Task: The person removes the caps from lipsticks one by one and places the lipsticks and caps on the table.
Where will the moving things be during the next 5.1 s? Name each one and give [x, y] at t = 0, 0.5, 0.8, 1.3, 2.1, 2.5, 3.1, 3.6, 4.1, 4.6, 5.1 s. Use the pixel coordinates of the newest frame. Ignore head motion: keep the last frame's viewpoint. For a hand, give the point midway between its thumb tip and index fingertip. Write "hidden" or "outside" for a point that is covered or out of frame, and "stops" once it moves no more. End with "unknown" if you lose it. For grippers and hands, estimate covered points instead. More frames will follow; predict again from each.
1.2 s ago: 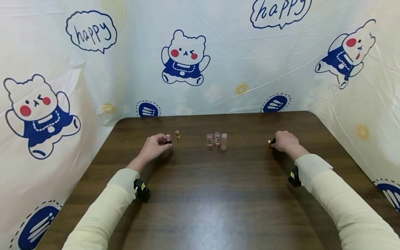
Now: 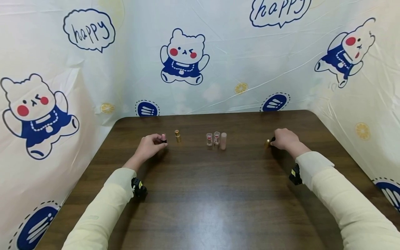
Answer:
right hand: [267, 143] [267, 136] [262, 133] [249, 133] [235, 134] [227, 136] [219, 138] [217, 139] [217, 140] [218, 141] [221, 141]

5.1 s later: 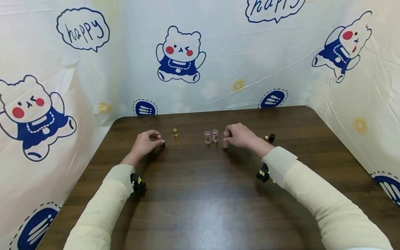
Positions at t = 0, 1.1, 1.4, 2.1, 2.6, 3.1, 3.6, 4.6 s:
pale pink lipstick: [225, 145] [222, 147] [219, 148] [214, 149] [211, 151] stops
frosted pink lipstick cap: [226, 136] [224, 138] [222, 139] [217, 140] [215, 142] [214, 143] [214, 145] [215, 147]
left hand: [156, 139] [170, 135] [177, 136] [192, 143] [200, 150] [205, 154] [205, 156] [206, 158]
right hand: [220, 139] [217, 141] [215, 142] [210, 144] [208, 147] [206, 149] [206, 150] [208, 152]

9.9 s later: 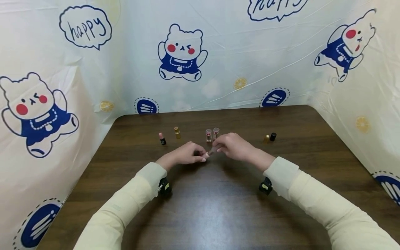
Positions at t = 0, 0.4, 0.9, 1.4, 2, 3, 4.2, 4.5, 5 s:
pale pink lipstick: [207, 155] [207, 152] [206, 151] [203, 149] [200, 148] [193, 143] [189, 140] stops
frosted pink lipstick cap: [216, 147] [220, 143] [223, 141] [225, 141] [231, 139] [241, 133] [252, 133] [253, 134] hidden
left hand: [201, 159] [200, 158] [198, 156] [196, 155] [193, 153] [187, 149] [184, 146] stops
right hand: [211, 148] [213, 144] [215, 143] [218, 143] [224, 140] [235, 134] [249, 132] stops

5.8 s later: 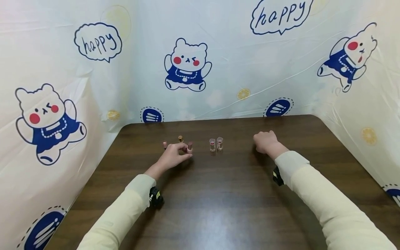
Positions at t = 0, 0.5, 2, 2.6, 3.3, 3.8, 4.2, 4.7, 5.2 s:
right hand: [254, 146] [249, 140] [238, 144] [232, 142] [221, 143] [216, 143] [214, 143] stops

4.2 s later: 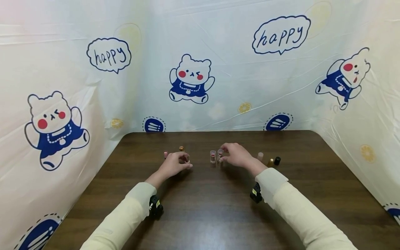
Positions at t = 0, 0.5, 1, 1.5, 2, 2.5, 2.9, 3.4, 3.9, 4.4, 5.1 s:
lipstick with clear pink cap: [220, 156] [220, 157] [221, 157] [222, 158] [222, 160] [220, 161] [216, 164] [215, 165] [215, 168] [215, 171] [214, 175]
left hand: [184, 162] [184, 161] [185, 158] [189, 153] [199, 157] [207, 165] [211, 170] [211, 173] [210, 177] [210, 179] [209, 182]
right hand: [215, 155] [213, 157] [215, 157] [216, 158] [215, 160] [212, 164] [209, 166] [208, 168] [208, 171] [209, 173] [209, 176]

